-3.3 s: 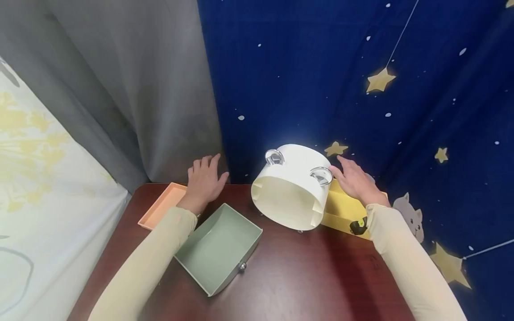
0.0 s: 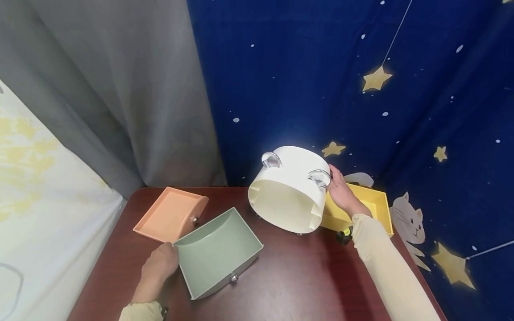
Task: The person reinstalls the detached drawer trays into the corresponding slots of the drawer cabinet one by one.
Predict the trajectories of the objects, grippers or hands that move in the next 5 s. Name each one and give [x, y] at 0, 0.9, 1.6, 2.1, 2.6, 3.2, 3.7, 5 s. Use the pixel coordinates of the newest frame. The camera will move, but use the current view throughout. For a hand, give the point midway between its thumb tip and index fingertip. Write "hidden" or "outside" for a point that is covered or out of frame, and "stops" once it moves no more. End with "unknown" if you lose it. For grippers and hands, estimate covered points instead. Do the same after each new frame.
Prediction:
green drawer tray: hidden [220, 252] [231, 246] [233, 241] [237, 239] stops

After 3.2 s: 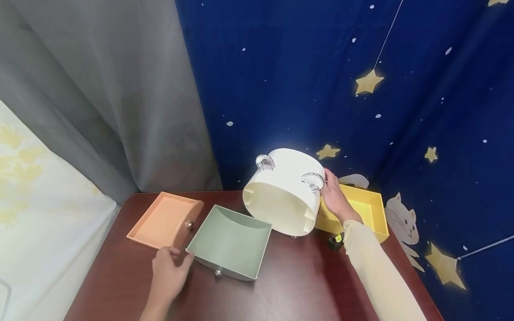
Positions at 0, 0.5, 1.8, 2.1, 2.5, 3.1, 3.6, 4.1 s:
green drawer tray: [230, 243] [230, 243] [230, 240] [229, 240] [228, 239] [230, 241] [236, 247] [244, 248]
left hand: [181, 254] [202, 278] [214, 271] [212, 269] [210, 267] [207, 268] [211, 271] [217, 273]

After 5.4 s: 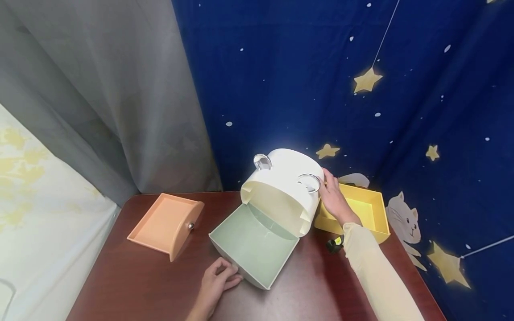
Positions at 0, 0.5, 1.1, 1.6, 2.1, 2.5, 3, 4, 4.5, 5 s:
green drawer tray: [254, 245] [255, 244] [257, 241] [260, 239] [262, 236] [263, 233] [265, 231] [268, 224] [269, 221] [271, 218]
left hand: [230, 269] [232, 268] [236, 267] [240, 265] [244, 262] [248, 260] [249, 257] [254, 248] [256, 244] [259, 240]

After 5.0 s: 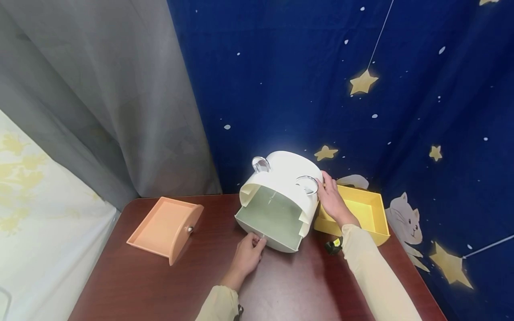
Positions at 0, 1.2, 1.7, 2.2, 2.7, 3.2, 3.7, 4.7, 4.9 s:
left hand: [258, 242] [264, 232] [265, 231] [265, 231] [248, 220] [235, 187] [245, 167] [247, 176] [248, 179]
right hand: [315, 175] [314, 175] [315, 174] [315, 174] [315, 174] [320, 182] [325, 200] [348, 240] [345, 244]

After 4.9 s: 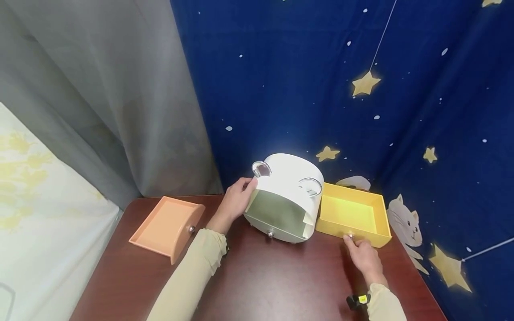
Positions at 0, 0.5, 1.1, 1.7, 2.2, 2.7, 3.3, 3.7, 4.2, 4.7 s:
white cabinet with ears: [286, 185] [282, 188] [282, 186] [280, 188] [277, 188] [276, 185] [272, 187] [270, 187] [268, 190] [265, 190]
yellow drawer tray: [354, 214] [352, 214] [351, 213] [352, 214] [352, 215] [354, 216] [353, 217] [351, 218] [349, 225] [351, 226]
left hand: [249, 180] [248, 186] [252, 170] [254, 175] [249, 176] [247, 179] [245, 184] [245, 187] [247, 192] [247, 194]
right hand: [346, 245] [345, 239] [343, 239] [345, 240] [348, 240] [353, 239] [358, 241] [363, 243] [366, 249] [371, 250]

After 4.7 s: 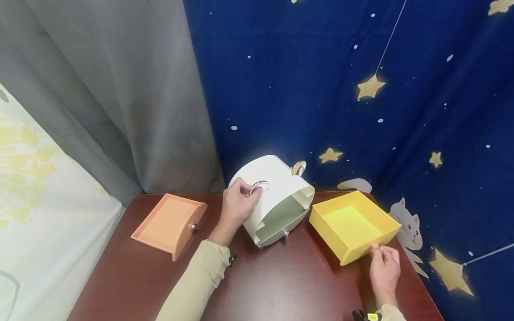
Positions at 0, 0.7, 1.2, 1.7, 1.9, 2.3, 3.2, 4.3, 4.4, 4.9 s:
yellow drawer tray: [353, 226] [345, 227] [334, 232] [324, 237] [318, 242] [315, 243] [309, 241] stops
right hand: [371, 251] [368, 249] [359, 253] [350, 259] [346, 261] [342, 261] [334, 261] stops

